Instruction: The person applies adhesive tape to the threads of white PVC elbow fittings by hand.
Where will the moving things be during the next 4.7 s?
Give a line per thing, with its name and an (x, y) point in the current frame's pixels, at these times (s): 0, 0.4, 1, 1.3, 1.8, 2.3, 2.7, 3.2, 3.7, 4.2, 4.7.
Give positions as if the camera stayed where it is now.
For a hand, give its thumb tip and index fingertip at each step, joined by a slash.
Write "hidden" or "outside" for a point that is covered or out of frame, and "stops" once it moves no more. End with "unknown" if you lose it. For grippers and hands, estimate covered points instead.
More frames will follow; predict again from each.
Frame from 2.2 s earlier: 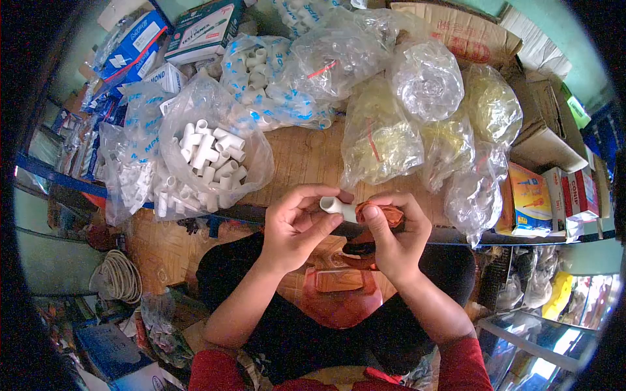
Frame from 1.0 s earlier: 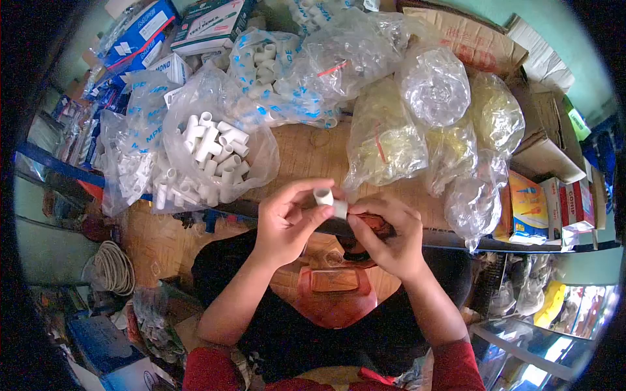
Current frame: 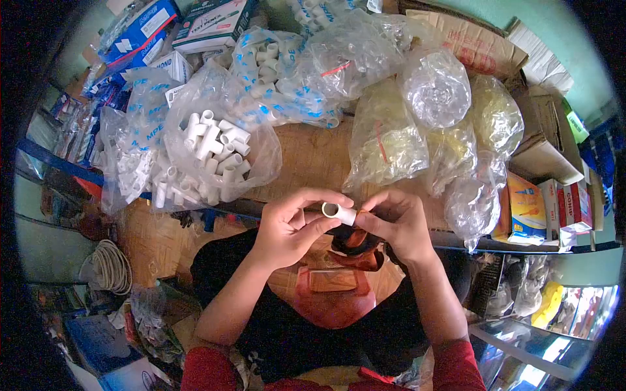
white PVC elbow fitting: (339, 212) (344, 212) (332, 193) (339, 199) (346, 210) (359, 211) (346, 212) (326, 205) (347, 271) (382, 382) (265, 66)
orange and black cloth: (356, 240) (356, 244) (353, 237) (348, 240) (359, 244) (369, 249) (366, 245) (372, 243) (363, 239) (372, 224) (379, 227)
left hand: (334, 219)/(339, 197) (341, 219)/(347, 203) (331, 203)/(331, 179) (338, 210)/(336, 185) (341, 223)/(347, 195) (352, 227)/(355, 193) (352, 224)/(350, 198) (329, 213)/(327, 199) (441, 357)/(433, 350) outside/(374, 380) (257, 71)/(267, 56)
right hand: (360, 217)/(354, 205) (354, 217)/(344, 212) (355, 215)/(356, 198) (358, 211)/(357, 195) (360, 216)/(356, 215) (378, 206)/(371, 214) (367, 208)/(366, 222) (376, 196)/(391, 197) (361, 210)/(369, 198) (365, 216)/(374, 197) (372, 213)/(380, 198)

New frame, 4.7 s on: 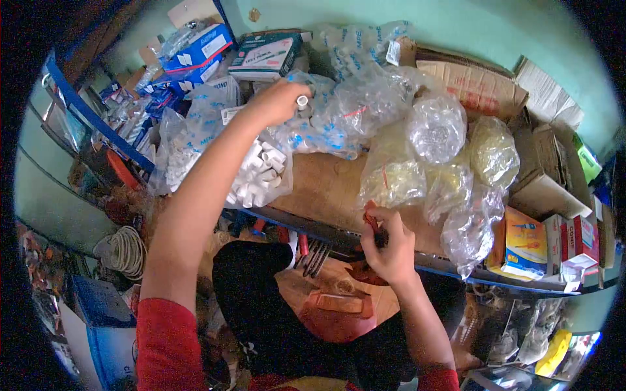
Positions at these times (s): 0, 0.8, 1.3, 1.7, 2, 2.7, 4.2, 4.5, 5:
white PVC elbow fitting: hidden hidden (317, 107) (338, 196) (335, 202) (340, 209) (342, 221) stops
orange and black cloth: (374, 238) (369, 237) (370, 248) (371, 240) (367, 240) (360, 241) (353, 248) stops
left hand: (296, 106)/(305, 95) (290, 114)/(286, 104) (312, 108)/(311, 91) (329, 194)/(338, 177) (327, 201)/(333, 185) (330, 206)/(342, 191) (350, 227)/(351, 214) stops
right hand: (370, 226)/(376, 213) (364, 230)/(368, 216) (376, 218)/(376, 206) (386, 216)/(389, 204) (380, 213)/(378, 208) (370, 226)/(365, 216) (359, 227)/(367, 218) (353, 230)/(361, 217) (355, 233)/(356, 226)

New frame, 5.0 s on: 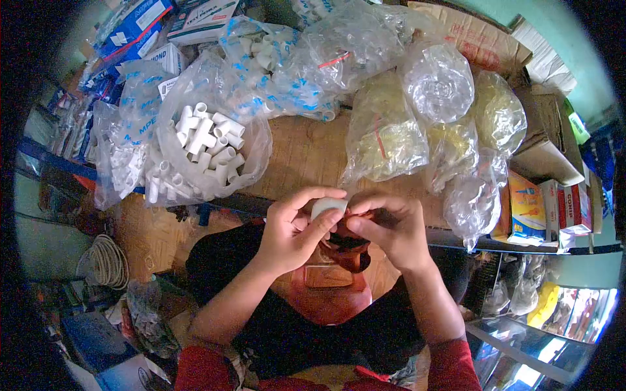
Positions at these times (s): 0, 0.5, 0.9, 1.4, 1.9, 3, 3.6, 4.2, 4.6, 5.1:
white PVC elbow fitting: (329, 205) (326, 206) (326, 209) (334, 217) (340, 203) (330, 204) (322, 200) (316, 214) (318, 222) (296, 212)
orange and black cloth: (347, 244) (342, 242) (345, 243) (349, 250) (362, 242) (342, 248) (355, 228) (350, 238) (348, 242) (368, 242)
left hand: (339, 213)/(342, 195) (336, 212)/(338, 197) (335, 216)/(339, 199) (342, 226)/(345, 206) (351, 227)/(345, 180) (331, 222)/(332, 204) (326, 213)/(327, 194) (323, 223)/(325, 201) (322, 235)/(326, 219) (310, 222)/(315, 216)
right hand: (351, 222)/(350, 213) (346, 214)/(350, 208) (353, 203)/(351, 194) (353, 227)/(350, 239) (364, 194)/(357, 209) (348, 224)/(344, 222) (358, 212)/(354, 193) (335, 245)/(330, 221) (335, 236)/(334, 227) (383, 201)/(388, 188)

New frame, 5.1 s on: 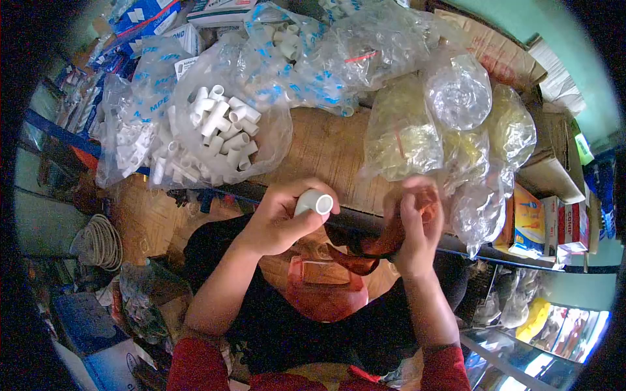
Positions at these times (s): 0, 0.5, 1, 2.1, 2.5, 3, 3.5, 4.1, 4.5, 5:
white PVC elbow fitting: (313, 203) (326, 211) (332, 214) (335, 213) (335, 221) (338, 213) (340, 223) (341, 221) (332, 207) (335, 219)
orange and black cloth: (381, 239) (373, 235) (368, 239) (354, 245) (351, 254) (361, 246) (351, 250) (349, 247) stops
left hand: (327, 214)/(331, 209) (337, 224)/(341, 219) (342, 228)/(345, 214) (336, 223)/(338, 210) (340, 231)/(342, 212) (335, 221)/(339, 205) (338, 225)/(345, 210) (339, 223)/(346, 209) (338, 218)/(341, 203) (336, 230)/(340, 211)
right hand: (400, 200)/(405, 187) (395, 204)/(393, 196) (355, 225)/(360, 213) (360, 226)/(357, 211) (353, 228)/(353, 212) (356, 217)/(354, 213) (353, 221)/(355, 215) (355, 226)/(358, 225) (353, 227)/(357, 220) (356, 228)/(360, 217)

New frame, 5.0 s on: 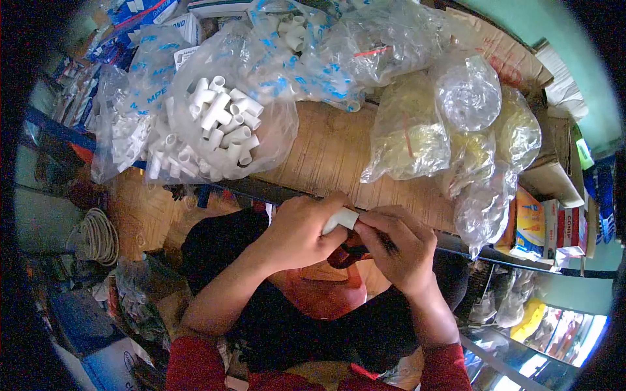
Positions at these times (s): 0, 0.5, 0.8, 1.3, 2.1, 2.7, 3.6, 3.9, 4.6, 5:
white PVC elbow fitting: (340, 218) (347, 215) (347, 212) (337, 206) (358, 207) (351, 199) (348, 209) (349, 215) (358, 210) (354, 203)
orange and black cloth: (352, 249) (351, 255) (352, 250) (385, 237) (373, 240) (367, 238) (387, 244) (382, 244) (377, 244) (369, 249)
left hand: (341, 229)/(345, 210) (360, 225)/(362, 201) (349, 224)/(350, 205) (344, 215)/(335, 199) (354, 220)/(346, 199) (347, 212)/(353, 204) (336, 193)/(349, 228) (338, 198)/(345, 233) (353, 214)/(359, 218) (346, 208)/(351, 212)
right hand: (363, 229)/(368, 217) (364, 214)/(362, 217) (369, 212)/(364, 218) (398, 200)/(396, 179) (371, 216)/(374, 203) (366, 233)/(364, 216) (402, 216)/(399, 198) (384, 225)/(385, 200) (382, 224)/(387, 211) (378, 224)/(378, 205)

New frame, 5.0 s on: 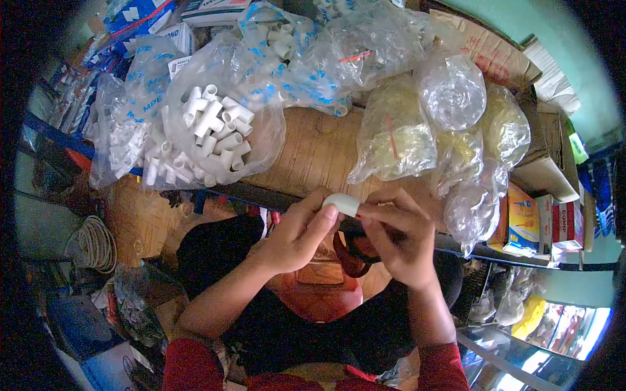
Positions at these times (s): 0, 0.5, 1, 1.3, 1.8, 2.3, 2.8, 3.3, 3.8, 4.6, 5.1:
white PVC elbow fitting: (341, 203) (344, 205) (344, 211) (349, 219) (352, 220) (342, 221) (348, 222) (347, 224) (341, 217) (341, 217) (268, 35)
orange and black cloth: (356, 247) (355, 247) (352, 246) (355, 257) (354, 258) (347, 259) (361, 263) (357, 256) (399, 250) (400, 242) (389, 238)
left hand: (333, 209)/(339, 213) (338, 215)/(335, 208) (339, 221)/(337, 210) (343, 228)/(347, 214) (346, 231)/(349, 218) (334, 230)/(345, 209) (340, 227)/(356, 213) (342, 228)/(351, 221) (332, 219)/(343, 226) (324, 208)/(346, 209) (278, 43)/(270, 23)
right hand: (364, 223)/(364, 205) (363, 215)/(368, 207) (364, 219)/(365, 201) (363, 227)/(351, 202) (366, 223)/(355, 210) (355, 237)/(337, 209) (360, 241)/(346, 214) (361, 230)/(351, 212) (429, 185)/(434, 174) (389, 223)/(397, 204) (383, 204)/(383, 189)

